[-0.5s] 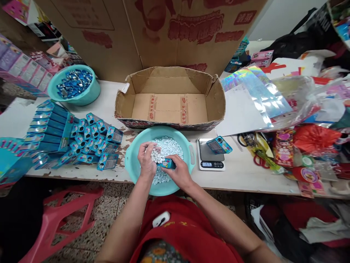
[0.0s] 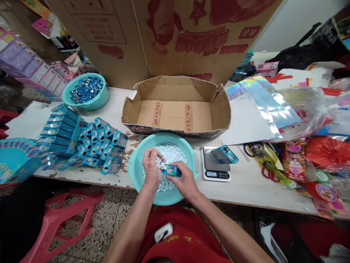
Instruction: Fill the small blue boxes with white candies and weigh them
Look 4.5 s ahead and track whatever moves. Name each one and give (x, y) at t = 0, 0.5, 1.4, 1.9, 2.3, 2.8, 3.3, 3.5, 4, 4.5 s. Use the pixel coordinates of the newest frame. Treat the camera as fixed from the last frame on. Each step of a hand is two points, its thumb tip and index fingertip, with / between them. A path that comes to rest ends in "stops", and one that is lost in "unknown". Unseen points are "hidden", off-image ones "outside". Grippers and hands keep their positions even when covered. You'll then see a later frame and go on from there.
small blue candy box: (171, 170) (172, 172) (206, 184) (251, 182) (252, 180) (253, 182) (258, 184) stops
left hand: (155, 149)/(156, 153) (158, 154)/(159, 162) (166, 171)/(164, 168) (169, 176)/(166, 171) (168, 177)/(168, 177) (168, 183)/(167, 178) (168, 183)/(168, 181) (169, 181)/(168, 178) (171, 182)/(169, 179) (171, 184)/(167, 181)
right hand: (167, 175)/(170, 166) (169, 176)/(172, 167) (219, 190)/(222, 178) (260, 187)/(276, 187) (262, 183)/(272, 181) (253, 174)/(260, 171) (253, 172)/(258, 168) (251, 169)/(256, 165) (248, 171)/(251, 166) (244, 171)/(247, 165)

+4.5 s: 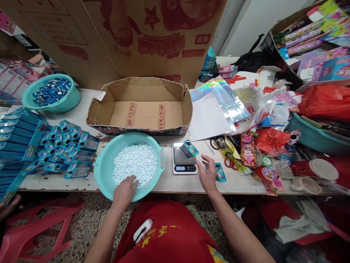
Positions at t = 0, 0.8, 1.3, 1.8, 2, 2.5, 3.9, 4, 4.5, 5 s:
small blue candy box: (189, 150) (189, 150) (189, 150) (189, 149) (178, 151) (143, 159) (135, 162) (136, 161) (135, 165) (92, 151)
left hand: (137, 181)/(135, 179) (135, 181)/(133, 178) (131, 180)/(131, 177) (134, 175)/(134, 174) (131, 159)/(138, 159) (122, 151)/(126, 149) (114, 155)/(118, 152) (118, 157)/(120, 152) (118, 171)/(119, 156) (93, 147)/(94, 143)
right hand: (199, 162)/(202, 157) (195, 161)/(200, 155) (191, 160)/(199, 155) (188, 153)/(195, 149) (176, 156)/(179, 148) (137, 162)/(136, 154) (126, 167)/(128, 157) (125, 167)/(128, 158) (133, 169)/(137, 158) (209, 170)/(222, 168)

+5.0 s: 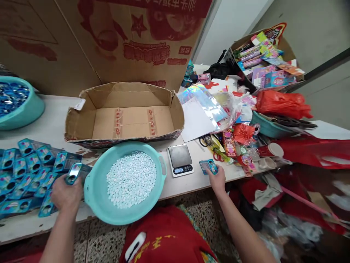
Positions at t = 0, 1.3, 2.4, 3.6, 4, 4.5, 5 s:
small blue candy box: (208, 167) (183, 157) (144, 178) (183, 155) stops
left hand: (85, 169)/(84, 164) (133, 173)/(137, 177) (113, 164)/(121, 171) (133, 186)/(130, 181) (134, 186)/(132, 181) (139, 183)/(137, 179) (142, 184)/(140, 181)
right hand: (206, 167)/(216, 164) (202, 161)/(200, 157) (140, 186)/(141, 173) (186, 158)/(188, 152) (206, 159)/(205, 157) (201, 162)/(201, 160) (187, 160)/(189, 152)

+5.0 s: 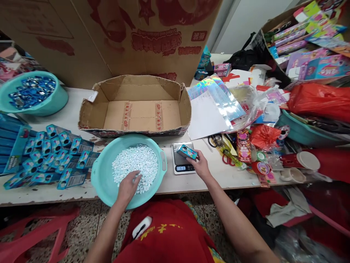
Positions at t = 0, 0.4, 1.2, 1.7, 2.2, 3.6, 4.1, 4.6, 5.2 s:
small blue candy box: (188, 153) (149, 165) (151, 168) (188, 152) (187, 155) (153, 162) (182, 154) (187, 154) (187, 154)
left hand: (141, 175)/(141, 173) (125, 155)/(137, 154) (134, 160)/(136, 159) (125, 167)/(126, 166) (130, 171)/(130, 170) (119, 158)/(136, 156) (120, 170)/(121, 167) (123, 173)/(125, 172) (130, 177)/(131, 176)
right hand: (189, 158)/(192, 150) (150, 173)/(148, 163) (151, 175)/(150, 166) (190, 158)/(192, 152) (215, 164)/(217, 160) (152, 169)/(152, 160) (176, 161)/(182, 153) (205, 163)/(207, 157) (212, 162)/(209, 159)

